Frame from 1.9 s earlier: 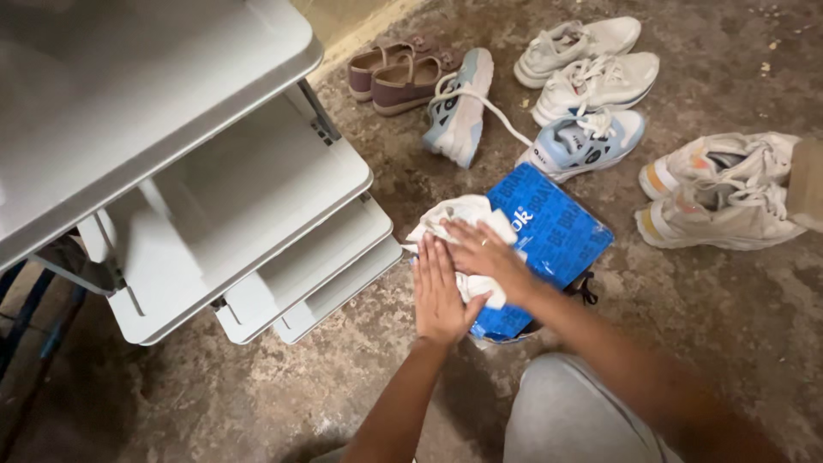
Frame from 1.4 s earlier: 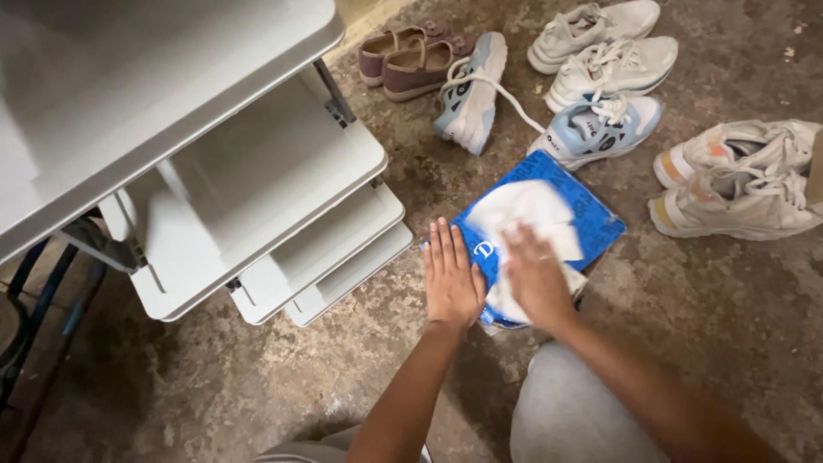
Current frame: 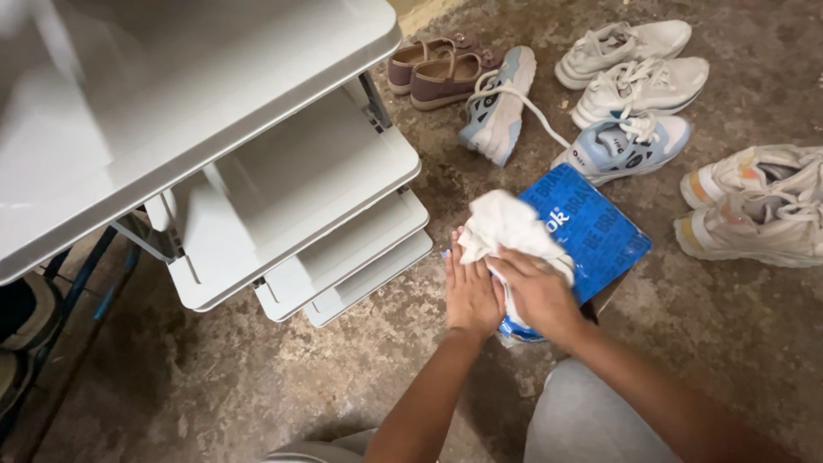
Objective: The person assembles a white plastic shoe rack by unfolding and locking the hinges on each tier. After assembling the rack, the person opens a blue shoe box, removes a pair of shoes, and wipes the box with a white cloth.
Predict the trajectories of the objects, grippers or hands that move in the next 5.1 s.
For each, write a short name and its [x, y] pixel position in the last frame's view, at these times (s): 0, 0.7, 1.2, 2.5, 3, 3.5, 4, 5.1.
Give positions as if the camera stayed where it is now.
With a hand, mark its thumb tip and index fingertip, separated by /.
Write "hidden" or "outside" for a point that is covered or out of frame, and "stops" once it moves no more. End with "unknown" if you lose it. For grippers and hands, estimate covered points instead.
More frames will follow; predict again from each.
white cloth: [512, 242] [507, 231] [602, 215] [805, 383] [805, 383] [805, 383] [805, 383] [708, 286]
navy, red and white sneaker: hidden hidden hidden [522, 248] [521, 242] [703, 188] outside outside
navy, red and white sneaker: hidden hidden hidden [561, 286] [564, 281] [700, 294] outside [821, 423]
left hand: [497, 275]/[473, 241] [497, 278]/[467, 240] [498, 279]/[467, 240] [492, 209]/[488, 176] [480, 198]/[506, 154] [483, 204]/[515, 160] [529, 314]/[534, 295] [509, 248]/[498, 246]
right hand: [518, 278]/[501, 254] [501, 260]/[481, 232] [576, 235]/[565, 204] [546, 299]/[522, 271] [541, 269]/[524, 259] [679, 263]/[687, 238] [769, 338]/[791, 309] [648, 227]/[654, 189]

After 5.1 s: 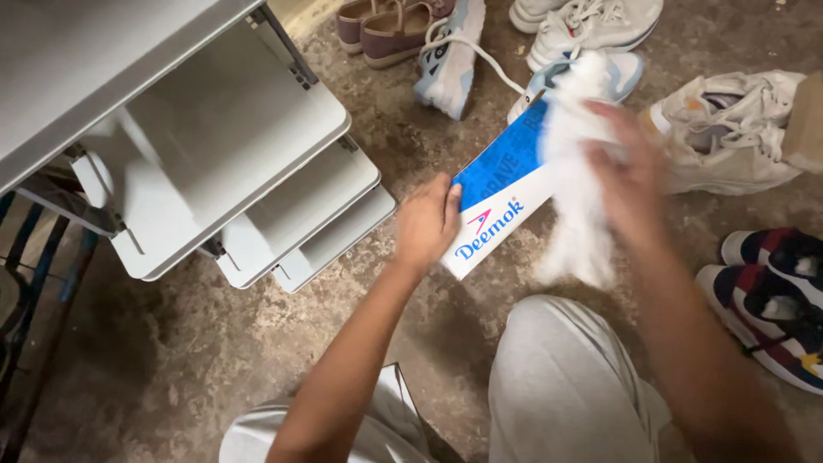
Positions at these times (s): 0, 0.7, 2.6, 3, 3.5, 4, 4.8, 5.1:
blue shoe box: [508, 186] [502, 193] [512, 172] [488, 182] [493, 181] [487, 193] [491, 186] [515, 173]
white cloth: [576, 174] [491, 183] [445, 228] [518, 143] [534, 130] [491, 146] [523, 136] [486, 182]
right hand: [587, 152]/[589, 112] [507, 179]/[511, 154] [467, 229]/[467, 201] [548, 142]/[540, 109] [554, 142]/[548, 119] [514, 174]/[507, 147] [522, 162]/[528, 134] [507, 199]/[496, 172]

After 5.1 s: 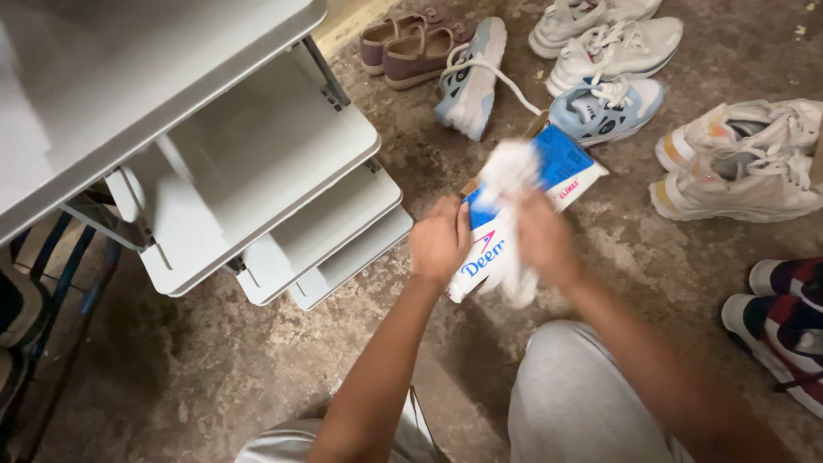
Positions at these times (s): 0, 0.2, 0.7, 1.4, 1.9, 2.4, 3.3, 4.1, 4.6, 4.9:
blue shoe box: [530, 199] [517, 207] [506, 248] [592, 166] [548, 178] [545, 183] [547, 197] [530, 217] [524, 226] [550, 214]
white cloth: [511, 212] [585, 171] [559, 244] [541, 220] [601, 154] [547, 185] [634, 193] [594, 205] [584, 207] [483, 249]
left hand: [464, 211]/[460, 208] [471, 209]/[460, 206] [537, 215]/[524, 188] [531, 226]/[527, 169] [507, 166]/[509, 147] [491, 187]/[496, 164] [505, 281]/[467, 180] [484, 283]/[444, 213] [479, 287]/[442, 219] [475, 286]/[452, 230]
right hand: [521, 225]/[511, 198] [602, 156]/[592, 148] [587, 190]/[582, 184] [559, 218]/[559, 168] [622, 166]/[610, 123] [566, 186]/[555, 154] [689, 154]/[698, 142] [596, 181]/[591, 159] [582, 185]/[574, 163] [494, 247]/[486, 230]

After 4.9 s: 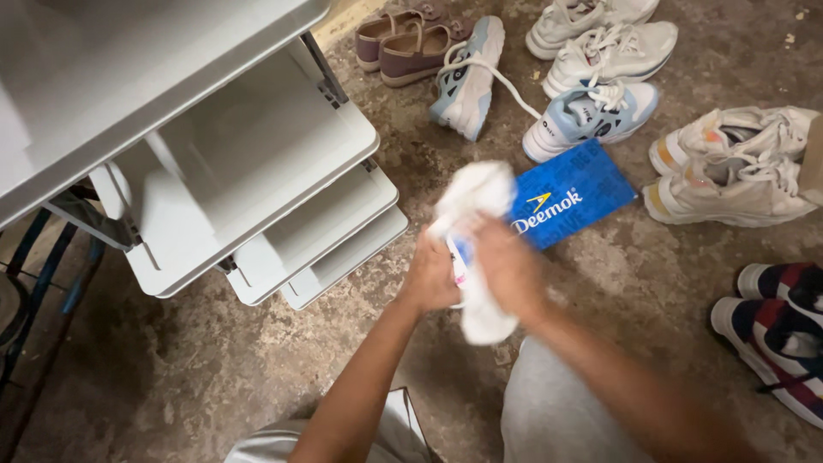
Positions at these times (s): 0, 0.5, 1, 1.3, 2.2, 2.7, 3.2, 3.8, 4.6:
blue shoe box: [547, 208] [520, 218] [515, 229] [532, 214] [530, 212] [491, 232] [530, 212] [519, 208] [518, 170]
white cloth: [478, 244] [576, 208] [575, 200] [505, 229] [440, 281] [666, 232] [666, 232] [653, 228] [709, 231]
navy, red and white sneaker: [784, 287] [784, 287] [784, 287] [784, 287] [784, 287] [784, 287] [784, 287] [784, 287] outside
left hand: [471, 282]/[447, 224] [464, 278]/[429, 220] [467, 286]/[431, 226] [461, 284]/[441, 233] [467, 282]/[435, 239] [561, 246]/[486, 162] [526, 239]/[546, 190] [495, 266]/[514, 234] [480, 169]/[465, 121]
right hand: [490, 242]/[481, 225] [584, 177]/[583, 161] [579, 189]/[568, 167] [512, 225]/[507, 206] [456, 292]/[434, 281] [607, 261]/[600, 220] [615, 221]/[619, 198] [642, 228]/[645, 211] [772, 277]/outside

